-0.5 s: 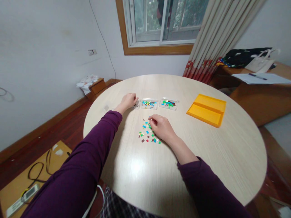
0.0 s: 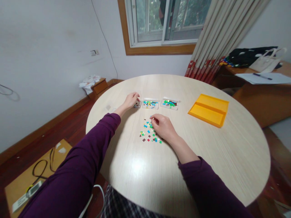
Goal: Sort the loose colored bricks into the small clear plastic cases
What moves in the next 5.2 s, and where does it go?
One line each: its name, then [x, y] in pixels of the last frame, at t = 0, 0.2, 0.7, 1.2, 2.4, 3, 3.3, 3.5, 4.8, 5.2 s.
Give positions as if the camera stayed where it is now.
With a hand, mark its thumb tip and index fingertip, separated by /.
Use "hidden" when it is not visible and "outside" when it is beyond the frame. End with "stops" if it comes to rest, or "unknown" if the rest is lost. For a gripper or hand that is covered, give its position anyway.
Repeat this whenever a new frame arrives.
clear plastic case with white label: [113, 109] [113, 109] [113, 109] [113, 109] [113, 109] [113, 109] [113, 109] [113, 109] [108, 111] [107, 108]
left hand: [137, 94]/[140, 98] [135, 96]/[140, 96] [141, 111]/[146, 111] [145, 119]/[148, 122] [149, 102]/[152, 103] [151, 117]/[154, 116] [150, 117]/[152, 118] [149, 116]/[152, 118] [127, 107]/[125, 104] [121, 111]/[120, 112]
right hand: [153, 120]/[149, 121] [153, 120]/[149, 121] [158, 118]/[153, 117] [156, 118]/[151, 116] [155, 117]/[154, 118] [155, 117]/[154, 118] [155, 117]/[154, 118] [155, 117]/[154, 118] [154, 120]/[149, 119] [154, 119]/[150, 120]

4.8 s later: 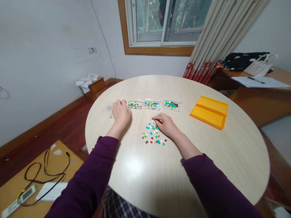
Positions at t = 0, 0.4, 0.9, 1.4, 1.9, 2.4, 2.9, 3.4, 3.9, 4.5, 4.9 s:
clear plastic case with white label: [111, 113] [109, 109] [135, 104] [151, 109] [151, 112] [150, 112] [145, 116] [137, 109] [137, 109] [133, 107] [133, 106]
left hand: [128, 108]/[126, 104] [122, 112]/[121, 113] [139, 114]/[142, 115] [148, 122]/[153, 124] [149, 119]/[152, 121] [149, 114]/[148, 115] [142, 107]/[141, 114] [131, 102]/[132, 109] [130, 102]/[132, 109] [126, 102]/[128, 107] [126, 101]/[128, 108]
right hand: [156, 121]/[151, 121] [156, 121]/[152, 122] [158, 115]/[156, 117] [154, 115]/[151, 115] [155, 114]/[150, 112] [154, 116]/[152, 118] [153, 116]/[148, 117] [149, 128]/[147, 129] [151, 127]/[149, 128] [155, 124]/[153, 125] [154, 126]/[153, 127]

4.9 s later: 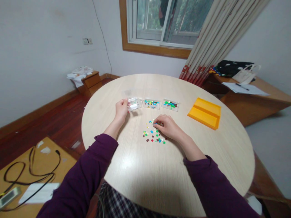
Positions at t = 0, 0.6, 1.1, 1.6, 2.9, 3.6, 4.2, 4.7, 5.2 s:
clear plastic case with white label: [134, 104] [136, 105] [137, 105] [134, 103] [139, 108] [141, 110] [149, 116] [140, 107] [143, 108]
small blue brick: [154, 124] [175, 97] hidden hidden hidden hidden hidden hidden hidden
tiny red brick: hidden hidden [163, 123] [163, 123] [163, 123] [155, 121] [149, 119] hidden hidden
left hand: [127, 98]/[129, 105] [129, 98]/[131, 105] [131, 98]/[132, 105] [128, 96]/[129, 103] [135, 100]/[134, 107] [137, 101]/[136, 108] [148, 107]/[145, 114] [135, 99]/[135, 107] [139, 98]/[138, 106]
right hand: [154, 125]/[153, 126] [175, 100]/[172, 96] [166, 123]/[165, 122] [169, 120]/[169, 124] [158, 109]/[157, 111] [163, 120]/[161, 123] [155, 115]/[151, 115] [149, 125]/[148, 127] [149, 127]/[147, 130]

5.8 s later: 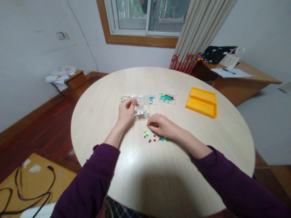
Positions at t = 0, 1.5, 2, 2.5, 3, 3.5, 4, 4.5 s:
clear plastic case with white label: [141, 108] [141, 108] [140, 108] [147, 113] [136, 106] [145, 112] [139, 108] [138, 107]
left hand: [137, 99]/[137, 106] [137, 96]/[136, 105] [135, 96]/[135, 105] [144, 103]/[142, 111] [128, 98]/[130, 106] [140, 102]/[138, 111] [132, 99]/[133, 108] [131, 98]/[131, 107]
right hand: [149, 126]/[148, 129] [147, 122]/[146, 125] [149, 120]/[149, 123] [151, 110]/[153, 114] [148, 124]/[148, 126] [153, 111]/[153, 114] [148, 120]/[147, 123] [146, 132]/[144, 134]

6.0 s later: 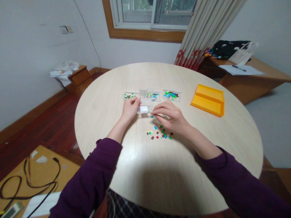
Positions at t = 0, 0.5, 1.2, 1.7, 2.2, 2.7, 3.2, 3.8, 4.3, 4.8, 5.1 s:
clear plastic case with white label: [145, 107] [144, 107] [144, 107] [148, 110] [146, 109] [145, 107] [146, 109] [143, 106] [144, 106] [146, 108] [149, 113]
small green square brick: [150, 133] [150, 133] [150, 133] [150, 133] [150, 133] [150, 133] [150, 133] [150, 133] [151, 138] [154, 122] [156, 114]
left hand: [140, 97]/[138, 106] [138, 97]/[138, 105] [138, 97]/[138, 106] [145, 99]/[141, 108] [142, 98]/[139, 107] [139, 97]/[138, 106] [144, 98]/[141, 107] [138, 96]/[136, 105] [138, 97]/[137, 105] [142, 97]/[139, 106] [150, 102]/[144, 111]
right hand: [154, 115]/[150, 117] [150, 129]/[146, 133] [148, 130]/[147, 135] [157, 110]/[154, 112] [152, 115]/[148, 117] [148, 132]/[145, 137] [153, 116]/[148, 118] [152, 139]/[148, 138] [151, 140]/[150, 141] [154, 122]/[153, 125] [159, 111]/[155, 111]

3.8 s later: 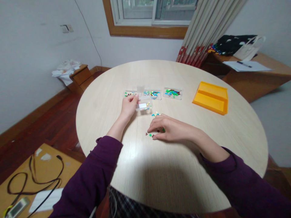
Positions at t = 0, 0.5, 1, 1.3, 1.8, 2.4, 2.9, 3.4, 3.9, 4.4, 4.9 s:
clear plastic case with white label: [144, 104] [144, 105] [146, 106] [150, 111] [145, 105] [151, 114] [146, 107] [147, 107] [147, 107] [150, 110] [151, 112]
small green square brick: [151, 134] [151, 136] [155, 120] [156, 112] [151, 105] hidden hidden hidden hidden hidden hidden
small dark red brick: hidden hidden hidden [159, 131] [158, 130] [162, 109] [152, 107] [152, 107] [152, 107] hidden hidden
left hand: [138, 94]/[137, 103] [138, 95]/[138, 103] [143, 96]/[140, 104] [150, 100]/[145, 109] [138, 96]/[138, 104] [151, 103]/[147, 111] [141, 96]/[139, 105] [142, 96]/[140, 105] [142, 96]/[140, 105] [147, 100]/[145, 109] [150, 101]/[146, 110]
right hand: [153, 137]/[148, 136] [152, 139]/[151, 139] [154, 121]/[154, 124] [160, 109]/[155, 110] [161, 131]/[157, 133] [162, 109]/[159, 111] [165, 133]/[162, 133] [171, 133]/[169, 136] [168, 133]/[163, 136] [166, 126]/[165, 130] [162, 117]/[159, 118]

